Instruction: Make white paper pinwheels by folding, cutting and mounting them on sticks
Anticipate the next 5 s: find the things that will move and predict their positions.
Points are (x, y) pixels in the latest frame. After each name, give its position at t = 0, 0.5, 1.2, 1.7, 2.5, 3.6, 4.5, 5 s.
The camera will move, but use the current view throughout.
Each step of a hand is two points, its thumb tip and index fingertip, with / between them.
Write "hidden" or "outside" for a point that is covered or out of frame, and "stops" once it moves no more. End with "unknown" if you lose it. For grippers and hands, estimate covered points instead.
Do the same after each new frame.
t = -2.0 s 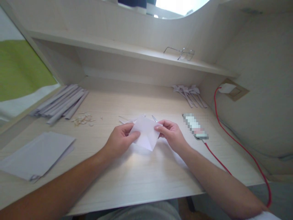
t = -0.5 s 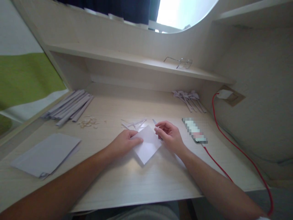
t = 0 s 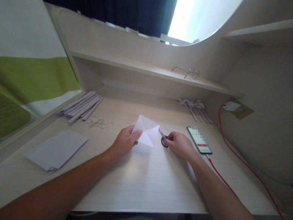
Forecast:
creased white paper square: (146, 130) (143, 126) (142, 123) (140, 121) (140, 123) stops
black-handled scissors: (163, 137) (166, 138) (168, 135) (162, 143) (159, 147) stops
left hand: (144, 131)/(140, 137) (140, 130)/(138, 134) (140, 129)/(136, 138) (139, 125)/(133, 135) stops
right hand: (166, 140)/(168, 142) (170, 141)/(171, 145) (166, 141)/(167, 142) (158, 152)/(163, 150) (157, 158)/(162, 156) (156, 158)/(161, 156) stops

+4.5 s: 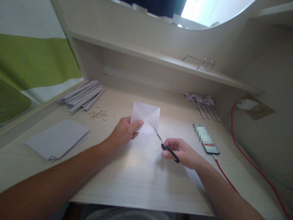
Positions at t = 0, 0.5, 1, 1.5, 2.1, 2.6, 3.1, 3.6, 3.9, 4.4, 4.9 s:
creased white paper square: (146, 118) (145, 118) (145, 118) (147, 121) (148, 122) (149, 123) (149, 123) (149, 123) (149, 123) (149, 123) (148, 121)
left hand: (144, 122)/(137, 131) (143, 122)/(136, 132) (144, 122)/(137, 129) (146, 125)/(138, 132) (146, 126)/(138, 134) (147, 127)/(139, 135) (147, 127)/(139, 136) (147, 127)/(139, 135) (147, 126)/(139, 135) (148, 127)/(140, 135) (146, 124)/(138, 132)

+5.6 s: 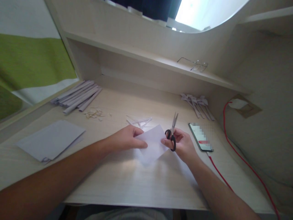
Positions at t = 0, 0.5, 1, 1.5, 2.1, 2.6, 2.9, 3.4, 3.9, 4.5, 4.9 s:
creased white paper square: (152, 144) (153, 134) (153, 132) (142, 117) (141, 115) (139, 113) (142, 116) stops
black-handled scissors: (172, 132) (173, 131) (173, 131) (163, 138) (160, 142) (159, 142) stops
left hand: (146, 147)/(147, 147) (150, 140)/(147, 144) (150, 136)/(147, 142) (137, 122)/(131, 131) (137, 120)/(131, 129) (136, 119)/(129, 128) (139, 121)/(131, 130) stops
right hand: (161, 141)/(166, 138) (161, 139)/(164, 139) (160, 138)/(164, 138) (157, 145)/(158, 148) (155, 155)/(157, 152) (154, 152)/(155, 154) (153, 155)/(157, 157) (153, 155)/(158, 157) (152, 155)/(161, 157) stops

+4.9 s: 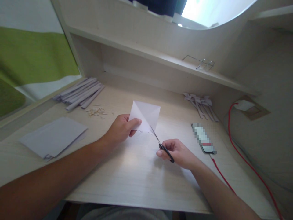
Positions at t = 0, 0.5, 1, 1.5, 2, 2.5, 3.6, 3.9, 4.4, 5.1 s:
creased white paper square: (145, 117) (144, 117) (147, 120) (147, 121) (149, 123) (149, 123) (149, 122) (143, 116) (156, 144) (155, 134)
black-handled scissors: (161, 145) (160, 145) (160, 145) (161, 145) (160, 145) (161, 145) (161, 145) (164, 146) (173, 134) (174, 131)
left hand: (141, 122)/(134, 131) (141, 121)/(134, 131) (143, 125)/(136, 133) (143, 125)/(136, 134) (144, 127)/(136, 136) (146, 127)/(139, 135) (147, 127)/(141, 133) (143, 120)/(136, 127) (152, 145)/(152, 145) (153, 136)/(149, 142)
right hand: (156, 154)/(165, 157) (155, 153)/(166, 158) (155, 154)/(166, 158) (155, 153)/(166, 157) (154, 154)/(165, 157) (155, 154)/(166, 157) (155, 155)/(167, 158) (160, 152)/(168, 154) (162, 143)/(164, 142) (164, 138)/(165, 141)

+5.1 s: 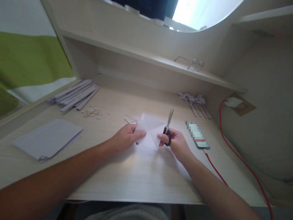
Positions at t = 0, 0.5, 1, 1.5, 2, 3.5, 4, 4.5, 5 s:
creased white paper square: (150, 131) (140, 116) (140, 116) (139, 115) (140, 115) (139, 116) (141, 118) stops
black-handled scissors: (168, 128) (157, 142) stops
left hand: (147, 133)/(144, 140) (138, 119)/(133, 127) (137, 119)/(132, 127) (137, 119)/(132, 127) (137, 119)/(132, 127) (137, 119)/(132, 127) (140, 122)/(134, 130) stops
right hand: (158, 135)/(160, 138) (152, 152)/(161, 153) stops

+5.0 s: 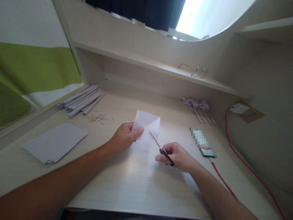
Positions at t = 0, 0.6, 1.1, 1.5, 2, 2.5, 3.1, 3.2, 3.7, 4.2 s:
creased white paper square: (146, 126) (148, 127) (148, 128) (148, 128) (148, 128) (148, 128) (151, 144) (151, 144) (156, 133) (155, 134)
black-handled scissors: (161, 150) (160, 149) (161, 150) (162, 150) (161, 151) (161, 151) (169, 138) (170, 139) (171, 137) (172, 139)
left hand: (145, 129)/(139, 137) (146, 131)/(140, 138) (146, 131)/(141, 138) (146, 131)/(141, 138) (146, 131)/(141, 138) (145, 133)/(141, 137) (149, 144)/(148, 144) (149, 142)/(148, 140) (152, 140)/(147, 146) (152, 139)/(146, 147)
right hand: (154, 160)/(167, 163) (154, 158)/(166, 162) (154, 159)/(166, 163) (154, 160)/(166, 162) (153, 160)/(167, 162) (154, 160)/(167, 163) (160, 147)/(161, 145) (160, 148)/(160, 147) (160, 144)/(161, 145) (160, 145)/(161, 149)

